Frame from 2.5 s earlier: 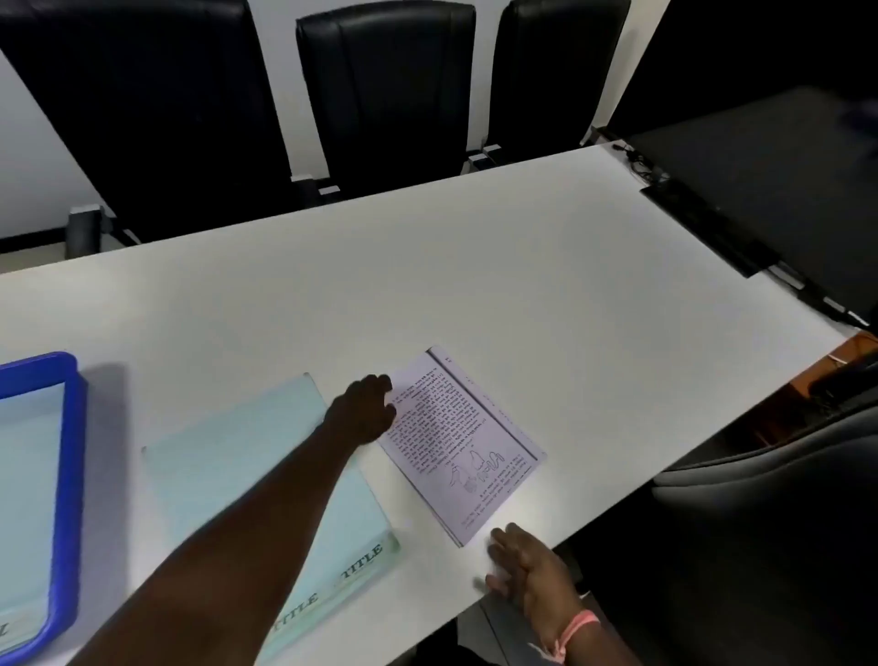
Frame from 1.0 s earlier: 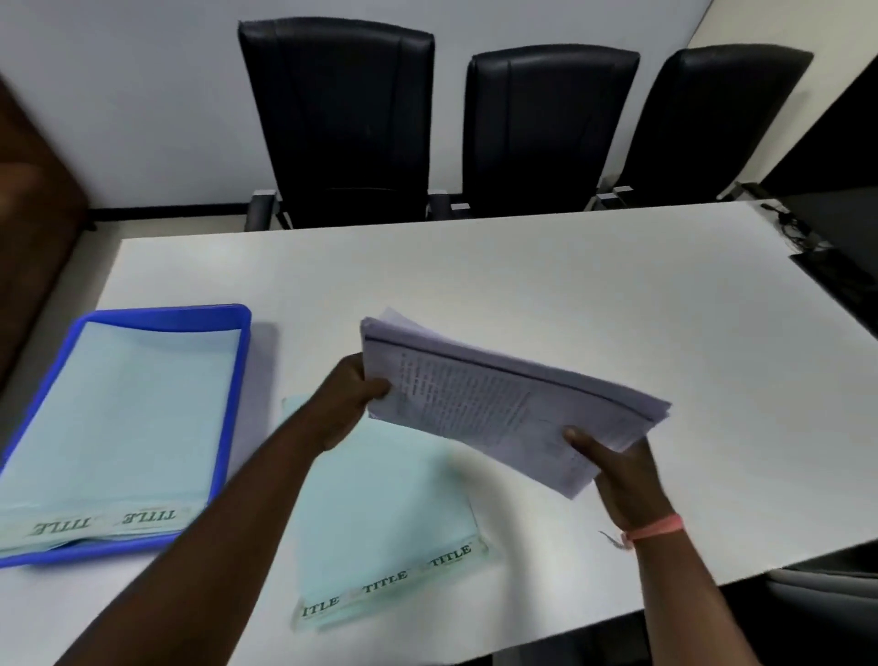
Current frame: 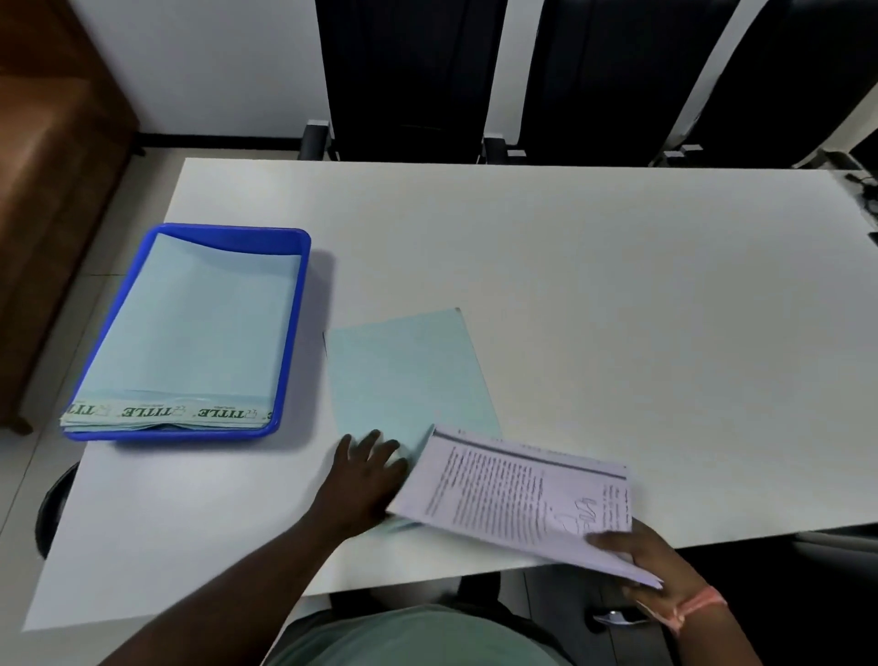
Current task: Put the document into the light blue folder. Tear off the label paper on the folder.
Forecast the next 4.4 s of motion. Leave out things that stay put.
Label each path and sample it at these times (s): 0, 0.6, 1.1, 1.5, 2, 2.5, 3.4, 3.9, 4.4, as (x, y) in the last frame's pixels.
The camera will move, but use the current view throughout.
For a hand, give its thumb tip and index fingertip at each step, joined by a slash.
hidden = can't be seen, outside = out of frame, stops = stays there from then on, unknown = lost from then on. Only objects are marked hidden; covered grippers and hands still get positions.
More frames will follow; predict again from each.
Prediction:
printed paper document: (524, 503) (536, 561) (505, 560) (494, 552) (476, 537) (459, 542) hidden hidden hidden
light blue folder: (412, 398) (411, 413) (406, 407) (402, 410) (398, 436) (427, 455) (403, 425) (397, 427) (382, 431)
white label strip printed TITLE: (437, 489) (437, 489) (437, 489) (437, 489) (437, 489) (437, 489) (418, 523) (430, 517) (427, 521)
left hand: (396, 498)/(396, 470) (395, 491)/(401, 473) (396, 468)/(403, 460) (404, 471)/(414, 464) (412, 513)/(423, 494) (440, 521)/(447, 521) (417, 516)/(417, 477) (401, 515)/(418, 477) (383, 509)/(409, 473)
right hand: (594, 564)/(586, 546) (598, 633)/(589, 583) (562, 625)/(556, 588) (523, 612)/(531, 581) (490, 574)/(495, 547) (464, 514)/(459, 506) (430, 510)/(441, 512) (457, 506)/(456, 520) (467, 516)/(471, 531)

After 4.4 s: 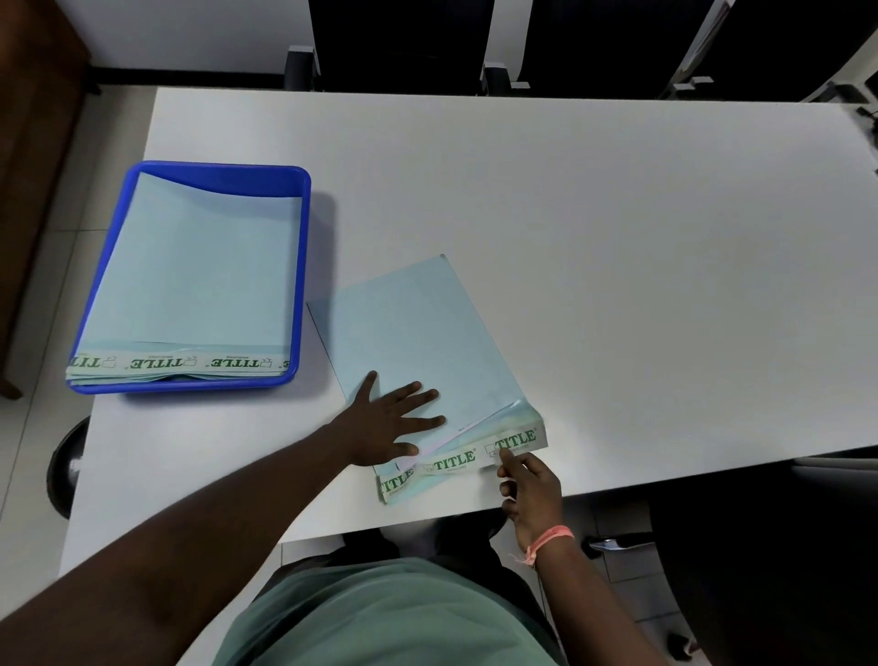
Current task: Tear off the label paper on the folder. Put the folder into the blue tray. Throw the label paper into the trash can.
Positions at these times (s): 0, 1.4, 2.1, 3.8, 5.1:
light blue folder: (420, 371) (433, 367) (430, 342) (205, 268) (199, 268)
white label strip printed TITLE: (458, 460) (601, 376) (601, 376) (601, 376) (292, 436)
left hand: (418, 448)/(442, 414) (400, 493)/(391, 456) (388, 417)/(337, 424) (112, 337)/(74, 330) (15, 496)/(21, 504)
right hand: (502, 454)/(506, 468) (562, 436)/(553, 412) (515, 396)/(522, 396) (284, 329)/(289, 336) (232, 480)/(190, 454)

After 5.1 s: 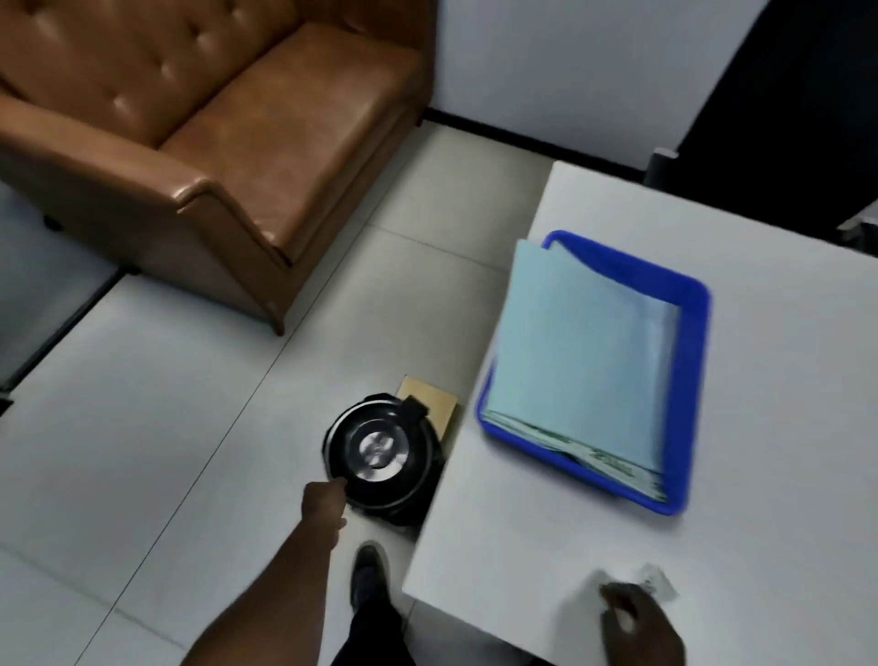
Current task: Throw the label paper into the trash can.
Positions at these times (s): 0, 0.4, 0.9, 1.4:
white label strip printed TITLE: (653, 585) (426, 446) (404, 480) hidden
round black trash can lid: (380, 450) (380, 450) (368, 439) (374, 415)
left hand: (346, 482)/(346, 490) (349, 473)/(344, 477) (334, 458)/(331, 470) (340, 421)/(337, 414)
right hand: (591, 607)/(575, 564) (392, 476)/(377, 467) (375, 506)/(357, 501) (350, 502)/(342, 479)

